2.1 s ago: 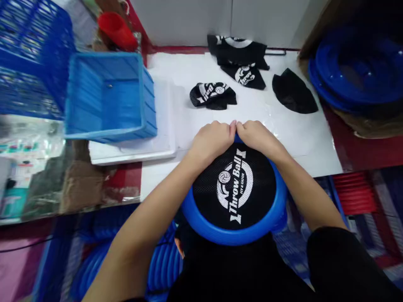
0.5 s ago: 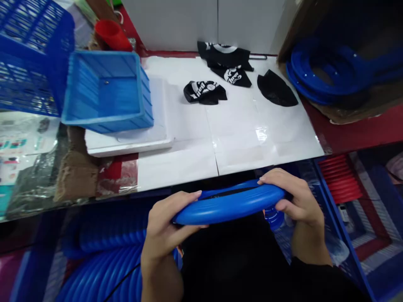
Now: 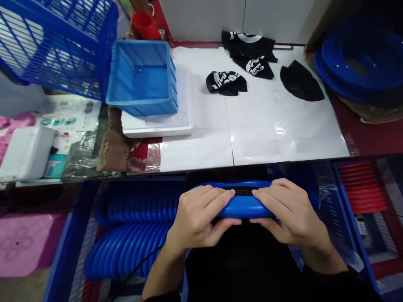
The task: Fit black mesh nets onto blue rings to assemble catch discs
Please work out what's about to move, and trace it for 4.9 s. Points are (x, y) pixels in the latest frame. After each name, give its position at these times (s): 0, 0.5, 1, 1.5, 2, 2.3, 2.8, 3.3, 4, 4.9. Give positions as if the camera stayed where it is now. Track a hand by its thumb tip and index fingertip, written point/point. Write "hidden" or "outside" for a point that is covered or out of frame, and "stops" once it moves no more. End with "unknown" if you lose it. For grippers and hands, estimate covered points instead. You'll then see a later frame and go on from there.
blue catch disc with black mesh: (242, 201) (238, 201) (235, 198) (236, 195) (244, 200) (244, 197) (247, 195) (244, 199) (252, 203) (267, 190)
left hand: (242, 220)/(236, 195) (242, 222)/(238, 193) (227, 212)/(228, 192) (226, 208)/(225, 191) (244, 216)/(244, 195) (244, 212)/(243, 198) (229, 212)/(229, 187) (235, 214)/(233, 195) (231, 207)/(234, 199) (253, 205)/(254, 184)
right hand: (250, 216)/(248, 196) (257, 213)/(251, 193) (248, 212)/(241, 187) (247, 203)/(245, 187) (249, 214)/(245, 195) (252, 205)/(247, 197) (277, 201)/(272, 182) (264, 207)/(257, 189) (276, 208)/(270, 192) (303, 203)/(302, 171)

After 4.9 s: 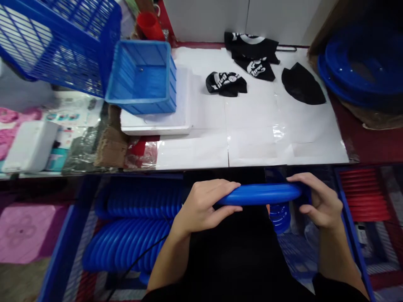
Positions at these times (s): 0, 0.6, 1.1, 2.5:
blue catch disc with black mesh: (259, 194) (249, 195) (244, 194) (182, 198)
left hand: (244, 209)/(246, 188) (230, 199)/(228, 175) (226, 193)/(239, 184) outside
right hand: (296, 209)/(297, 177) (272, 203)/(272, 184) (260, 196)/(263, 181) (190, 196)/(191, 182)

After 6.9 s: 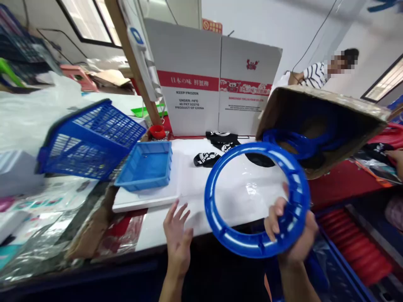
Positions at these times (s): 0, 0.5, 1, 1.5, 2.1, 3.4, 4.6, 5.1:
blue plastic ring: (257, 199) (229, 202) (219, 205) (223, 208) stops
black Throw Ball mesh net: (207, 159) (207, 159) (207, 159) (220, 145) (234, 153) (221, 182) (227, 196) (226, 196)
right hand: (303, 207)/(285, 188) (253, 176)/(249, 175) (225, 166)/(220, 165) (223, 139)/(221, 142) (238, 142)/(239, 148) (238, 190)/(231, 193) (230, 191)/(232, 187) (234, 182)/(225, 186)

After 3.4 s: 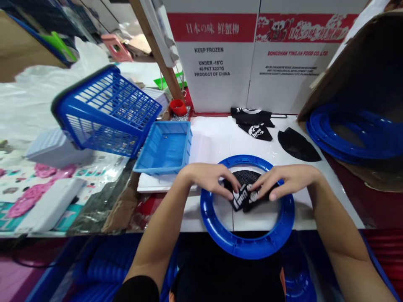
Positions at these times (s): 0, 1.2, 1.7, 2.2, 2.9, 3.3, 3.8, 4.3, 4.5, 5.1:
black Throw Ball mesh net: (247, 190) (251, 197) (251, 198) (249, 196) (247, 195) (247, 195) (247, 194) (247, 190) stops
left hand: (234, 193)/(234, 194) (258, 191)/(237, 192) (247, 196)/(249, 180) (240, 170)/(239, 170) (235, 170)/(242, 174) (242, 167)/(251, 168) (242, 166)/(254, 168) (237, 164)/(250, 161) (237, 164)/(250, 161) (240, 162)/(246, 164)
right hand: (270, 200)/(258, 198) (255, 187)/(258, 182) (261, 177)/(250, 180) (259, 170)/(257, 173) (256, 171)/(250, 171) (256, 162)/(254, 161) (253, 165)/(252, 166) (253, 158)/(253, 161) stops

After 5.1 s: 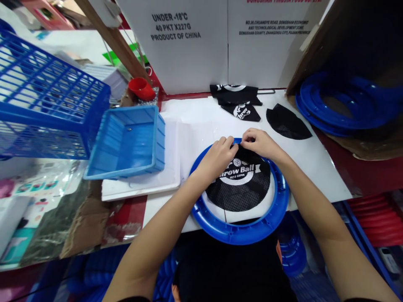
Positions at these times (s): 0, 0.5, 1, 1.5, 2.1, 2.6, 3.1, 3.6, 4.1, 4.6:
blue plastic ring: (239, 191) (239, 192) (240, 197) (238, 205) (237, 211) (236, 200) (230, 194) (234, 190) stops
black Throw Ball mesh net: (239, 177) (238, 178) (243, 177) (237, 182) (236, 187) (236, 184) (236, 184) (240, 185) stops
left hand: (227, 149)/(234, 151) (223, 150)/(233, 149) (225, 182)/(238, 172) (236, 207)/(244, 206) (230, 211)/(242, 209) (234, 215)/(236, 220) (228, 221)/(233, 224) (225, 227)/(232, 233) (226, 227)/(231, 233) (224, 227)/(228, 235)
right hand: (242, 144)/(243, 146) (240, 146)/(236, 149) (253, 143)/(239, 142) (244, 217)/(237, 212) (249, 213)/(244, 207) (239, 218)/(239, 207) (256, 221)/(245, 226) (255, 231)/(244, 234) (254, 227)/(243, 232) (250, 232)/(243, 236)

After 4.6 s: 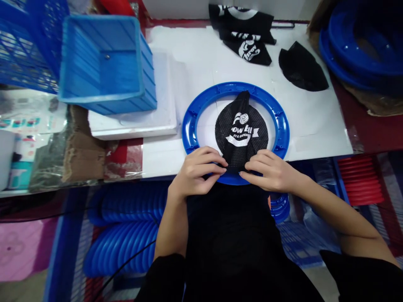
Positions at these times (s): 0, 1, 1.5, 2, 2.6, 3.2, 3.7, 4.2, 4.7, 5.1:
blue plastic ring: (236, 133) (236, 136) (230, 147) (230, 147) (230, 147) (230, 147) (230, 147) (230, 147) (230, 147) (233, 149)
black Throw Ball mesh net: (241, 132) (242, 134) (241, 139) (236, 146) (230, 147) (226, 148) (227, 148) (229, 148) stops
left hand: (223, 169)/(226, 175) (222, 171)/(225, 177) (227, 135)/(224, 132) (211, 127)/(211, 133) (207, 134)/(199, 136) (187, 132)/(192, 134) (183, 132)/(189, 139) (183, 131)/(190, 139) (183, 134)/(191, 141) (184, 131)/(192, 139)
right hand: (248, 174)/(240, 178) (233, 175)/(230, 179) (235, 132)/(231, 137) (211, 127)/(216, 132) (205, 130)/(205, 135) (189, 122)/(192, 125) (190, 120)/(193, 126) (188, 117)/(194, 124) (189, 117)/(193, 124) (245, 128)/(249, 130)

